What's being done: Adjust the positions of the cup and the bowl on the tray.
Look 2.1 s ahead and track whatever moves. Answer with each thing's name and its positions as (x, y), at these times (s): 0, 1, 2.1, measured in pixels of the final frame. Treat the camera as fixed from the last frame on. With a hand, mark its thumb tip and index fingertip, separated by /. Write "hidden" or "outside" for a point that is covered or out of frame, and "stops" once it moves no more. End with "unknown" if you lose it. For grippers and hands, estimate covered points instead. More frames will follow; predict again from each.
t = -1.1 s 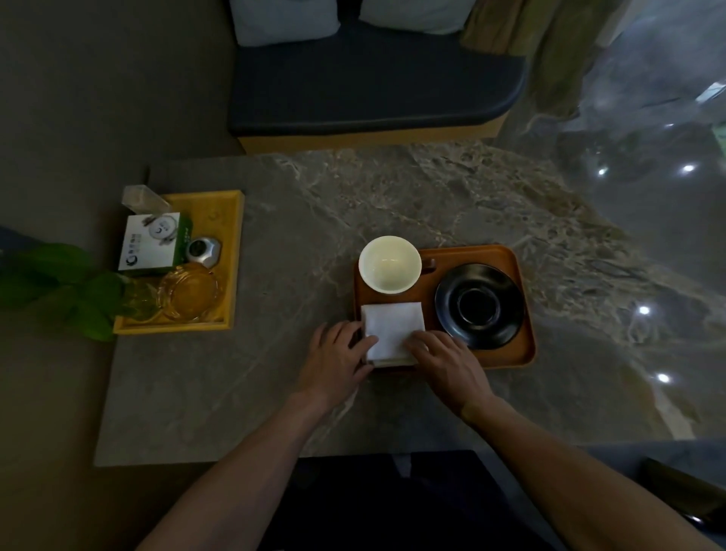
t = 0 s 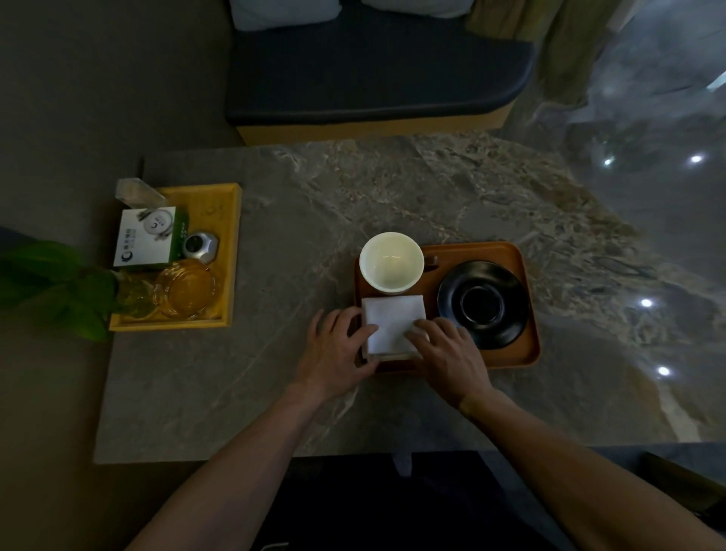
right hand: (416, 365)/(411, 331) (410, 353)/(403, 308) (410, 355)/(405, 313)

